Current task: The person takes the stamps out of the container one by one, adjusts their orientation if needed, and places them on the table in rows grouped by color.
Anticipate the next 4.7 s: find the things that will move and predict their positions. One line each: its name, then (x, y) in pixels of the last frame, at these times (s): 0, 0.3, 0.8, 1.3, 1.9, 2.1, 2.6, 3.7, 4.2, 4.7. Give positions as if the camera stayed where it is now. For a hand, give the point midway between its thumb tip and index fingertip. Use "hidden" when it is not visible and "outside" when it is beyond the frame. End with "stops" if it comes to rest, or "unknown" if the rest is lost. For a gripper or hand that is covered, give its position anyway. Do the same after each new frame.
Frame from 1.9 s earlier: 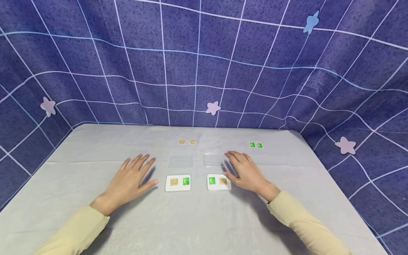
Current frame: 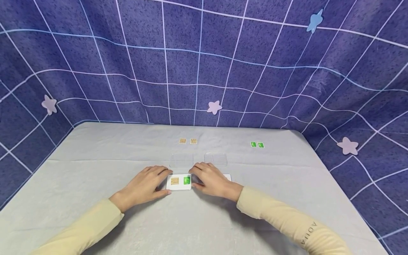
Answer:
green postage stamp: (187, 181) (187, 181) (187, 181) (187, 180) (187, 180) (187, 179) (187, 179) (187, 179) (197, 171) (213, 163)
right hand: (187, 179) (185, 180) (184, 181) (183, 180) (183, 180) (183, 181) (183, 181) (185, 175) (195, 167) (210, 159)

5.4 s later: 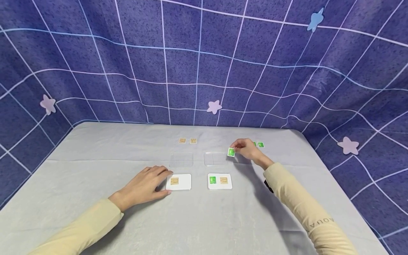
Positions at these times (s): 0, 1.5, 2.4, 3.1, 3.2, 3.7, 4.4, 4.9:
green postage stamp: (231, 152) (246, 143) stops
right hand: (228, 150) (244, 140) (244, 140) (245, 140) (245, 140) (244, 141) (246, 139) (239, 144)

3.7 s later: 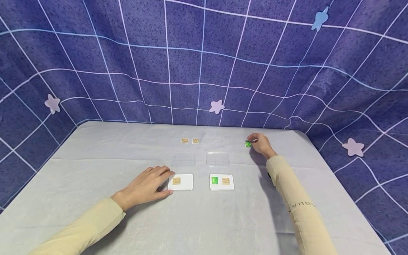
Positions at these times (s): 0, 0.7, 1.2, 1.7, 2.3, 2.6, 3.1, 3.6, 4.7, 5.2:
right hand: (247, 141) (248, 140) (241, 144) (229, 152) (213, 163) (203, 168) (189, 174) (179, 178) (174, 180) (174, 180)

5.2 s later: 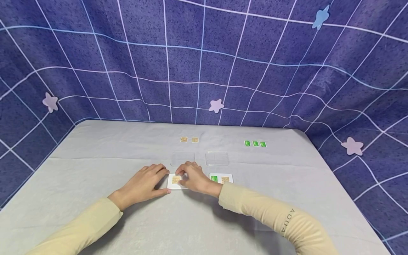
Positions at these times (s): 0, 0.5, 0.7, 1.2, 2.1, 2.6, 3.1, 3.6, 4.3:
tan postage stamp: (176, 180) (177, 178) (177, 178) (178, 176) (193, 159) (200, 150) (206, 143) (205, 141) (205, 140)
right hand: (173, 180) (174, 180) (174, 179) (176, 175) (191, 158) (198, 149) (203, 143) (203, 140) (203, 138)

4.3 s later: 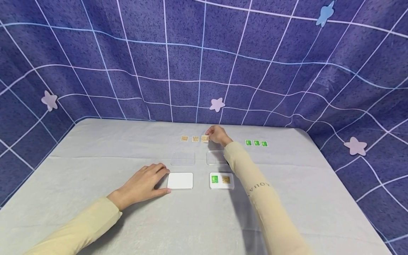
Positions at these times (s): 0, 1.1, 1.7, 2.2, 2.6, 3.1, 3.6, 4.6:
right hand: (203, 137) (204, 138) (204, 138) (204, 141) (204, 141) (206, 142) (210, 146) (224, 169)

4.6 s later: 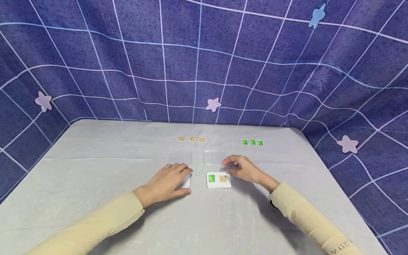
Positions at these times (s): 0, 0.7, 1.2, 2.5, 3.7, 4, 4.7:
tan postage stamp: (222, 179) (222, 179) (222, 179) (223, 178) (224, 174) (223, 166) (218, 149)
left hand: (187, 180) (198, 182) (204, 179) stops
right hand: (221, 169) (221, 178) (220, 178) (219, 178) (220, 171) (221, 164) (215, 146)

